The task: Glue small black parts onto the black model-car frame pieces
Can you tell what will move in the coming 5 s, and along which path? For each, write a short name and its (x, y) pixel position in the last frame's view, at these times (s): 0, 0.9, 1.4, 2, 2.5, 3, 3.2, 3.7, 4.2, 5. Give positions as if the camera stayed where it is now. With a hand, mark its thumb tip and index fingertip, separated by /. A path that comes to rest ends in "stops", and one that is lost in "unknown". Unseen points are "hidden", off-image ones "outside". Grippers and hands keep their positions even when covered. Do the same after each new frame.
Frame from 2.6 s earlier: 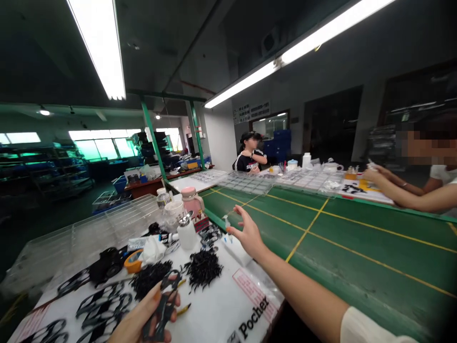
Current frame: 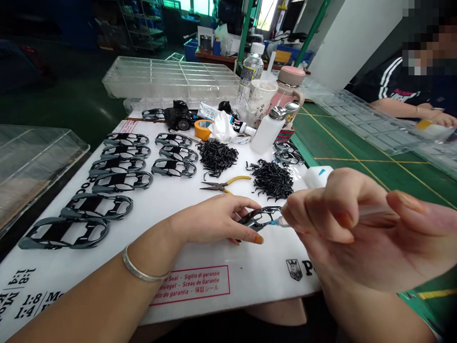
black model-car frame: (260, 218) (260, 218) (260, 218) (259, 217) (259, 218) (264, 207) (277, 215) (284, 217) stops
glue syringe with blue tip: (346, 215) (344, 215) (343, 215) (344, 213) (407, 180) (418, 181) (390, 186) (398, 191) (389, 192) (389, 194)
left hand: (268, 243)/(268, 217) (268, 243)/(268, 218) (267, 241)/(268, 217) (267, 242)/(269, 218) (266, 249)/(264, 211) (246, 208)/(261, 195) (254, 210)/(272, 209) (264, 209)/(277, 213) stops
right hand: (420, 197)/(363, 225) (406, 196)/(356, 230) (403, 193)/(354, 229) (401, 192)/(347, 230) outside/(415, 177) unknown

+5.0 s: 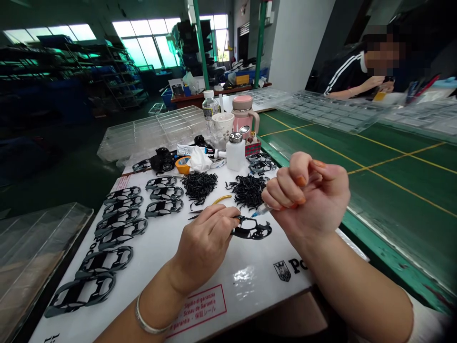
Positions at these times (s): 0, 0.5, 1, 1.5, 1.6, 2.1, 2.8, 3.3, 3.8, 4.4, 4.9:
black model-car frame: (247, 228) (247, 228) (246, 227) (245, 226) (242, 223) (215, 195) (208, 193) (212, 191) (197, 187) (193, 191) (204, 201)
glue syringe with blue tip: (288, 194) (288, 194) (289, 194) (289, 193) (295, 190) (330, 165) (312, 164) stops
small black plastic part: hidden hidden hidden hidden hidden hidden hidden (252, 184) (228, 179) (225, 187) (214, 199)
left hand: (232, 225)/(238, 226) (230, 226)/(237, 226) (229, 225)/(236, 224) (229, 224)/(236, 222) (226, 222)/(233, 221) (216, 210)/(203, 190) (206, 205)/(203, 191) (208, 204)/(205, 190) (200, 197)/(194, 185) (199, 195)/(194, 186) (213, 204)/(204, 192)
right hand: (319, 158)/(313, 187) (315, 156)/(312, 188) (314, 159)/(311, 189) (317, 160)/(311, 191) (330, 150)/(322, 183) (350, 128)/(346, 147) (259, 204)/(255, 209) (256, 186)/(253, 185) (232, 177)/(230, 177) (229, 187)/(228, 188) (220, 195)/(218, 199)

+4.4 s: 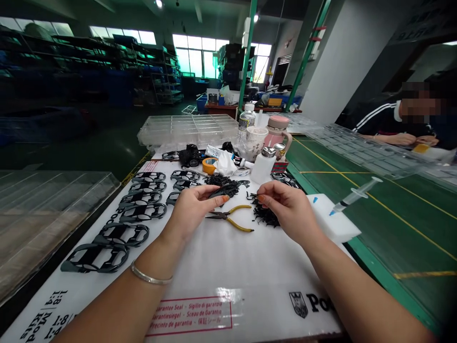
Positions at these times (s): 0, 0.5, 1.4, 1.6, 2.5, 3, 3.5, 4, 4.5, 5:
black model-car frame: (224, 191) (234, 203) (233, 202) (233, 202) (235, 201) (235, 200) (236, 203) (238, 199) (211, 177) (200, 172)
small black plastic part: (256, 195) (246, 204) (243, 202) (242, 202) (243, 199) (243, 196) (244, 198) hidden hidden hidden
left hand: (232, 196)/(224, 187) (242, 209)/(231, 195) (243, 210)/(233, 195) (244, 211)/(231, 194) (244, 209)/(236, 197) (243, 206)/(235, 197) (246, 211)/(240, 199) (241, 207)/(235, 192) (211, 181)/(211, 178) (200, 178)/(204, 181)
right hand: (260, 197)/(258, 197) (254, 201)/(251, 205) (248, 205)/(247, 208) (249, 206)/(246, 209) (258, 203)/(244, 207) (253, 205)/(246, 199) (254, 206)/(244, 207) (254, 205)/(254, 189) (273, 182)/(268, 183) (227, 161)/(232, 159)

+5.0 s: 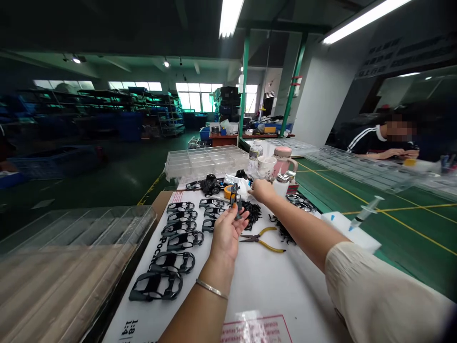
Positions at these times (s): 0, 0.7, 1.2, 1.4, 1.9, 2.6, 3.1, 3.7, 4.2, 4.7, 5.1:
black model-car frame: (235, 200) (239, 207) (249, 208) (255, 209) (255, 207) (261, 211) (264, 211) (264, 211) (264, 212) (264, 213) (269, 212)
white wiping tissue: (243, 189) (294, 162) (292, 176) (289, 177) (287, 205) (285, 212) (288, 220) (291, 219) (299, 214) (291, 227) (309, 217)
left hand: (236, 206)/(239, 208) (242, 207)/(242, 207) (257, 210)/(247, 208) (263, 213)/(250, 210) (265, 213)/(252, 206) (272, 220)/(258, 209) (273, 221)/(259, 209) (274, 222)/(262, 210) (275, 222)/(262, 210) (275, 224)/(261, 211) (268, 225)/(257, 199)
right hand: (247, 187)/(251, 185) (302, 148)/(293, 151) (293, 182)/(284, 181) (293, 181)/(282, 179) (298, 203)/(276, 199) (296, 219)/(278, 215) (297, 219)/(278, 217) (299, 218)/(280, 216) (307, 211)/(292, 206) (299, 223)/(281, 218) (315, 210)/(305, 205)

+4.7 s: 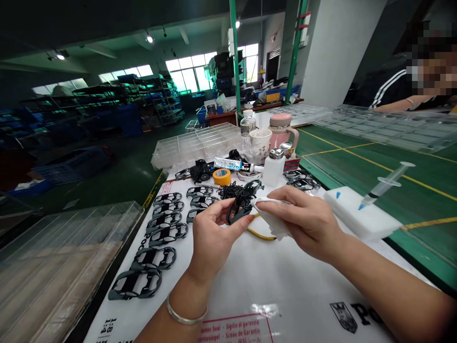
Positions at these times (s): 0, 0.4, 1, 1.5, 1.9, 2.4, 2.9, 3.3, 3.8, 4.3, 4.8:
black model-car frame: (242, 202) (248, 200) (248, 210) (219, 192) (221, 195) (228, 196) (234, 199) (252, 215) (255, 219) (257, 220) (267, 223)
white wiping tissue: (274, 217) (295, 204) (289, 207) (254, 262) stops
small black plastic part: hidden hidden hidden hidden hidden hidden (258, 198) (263, 192) (254, 206) (255, 210) (263, 216)
left hand: (254, 215)/(240, 199) (248, 215)/(233, 186) (234, 213)/(229, 202) (224, 202)/(203, 191) (222, 203)/(205, 191) (226, 206)/(213, 191) (228, 209)/(220, 193) (232, 217)/(247, 209) (237, 216)/(253, 213) (241, 218)/(256, 215) (249, 223)/(263, 224)
right hand: (283, 211)/(256, 209) (302, 194)/(285, 190) (288, 202)/(280, 196) (265, 200)/(261, 202) (243, 213)/(237, 216) (252, 207)/(246, 208) (254, 199)/(247, 199) (269, 193)/(263, 192) (264, 207)/(258, 208) (259, 213)/(261, 214) (266, 223)/(269, 219)

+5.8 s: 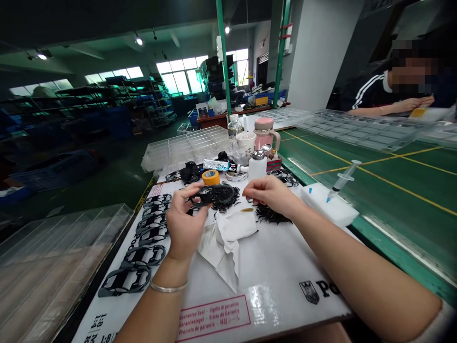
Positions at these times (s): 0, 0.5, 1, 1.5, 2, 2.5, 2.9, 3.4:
black model-car frame: (212, 195) (199, 192) (203, 191) (218, 197) (230, 199) (229, 204) (230, 205) (235, 206)
white wiping tissue: (226, 240) (224, 221) (207, 160) (207, 170) stops
left hand: (210, 203)/(201, 194) (205, 198)/(188, 189) (208, 200)/(195, 189) (215, 206)/(208, 193) (235, 213)/(224, 201) (234, 217)/(228, 204) (236, 217)/(230, 205) (234, 212)/(228, 207)
right hand: (241, 195)/(243, 201) (243, 202)/(234, 204) (232, 161)/(224, 154) (234, 195)/(234, 178) (243, 200)/(238, 201) (246, 202)/(233, 210) stops

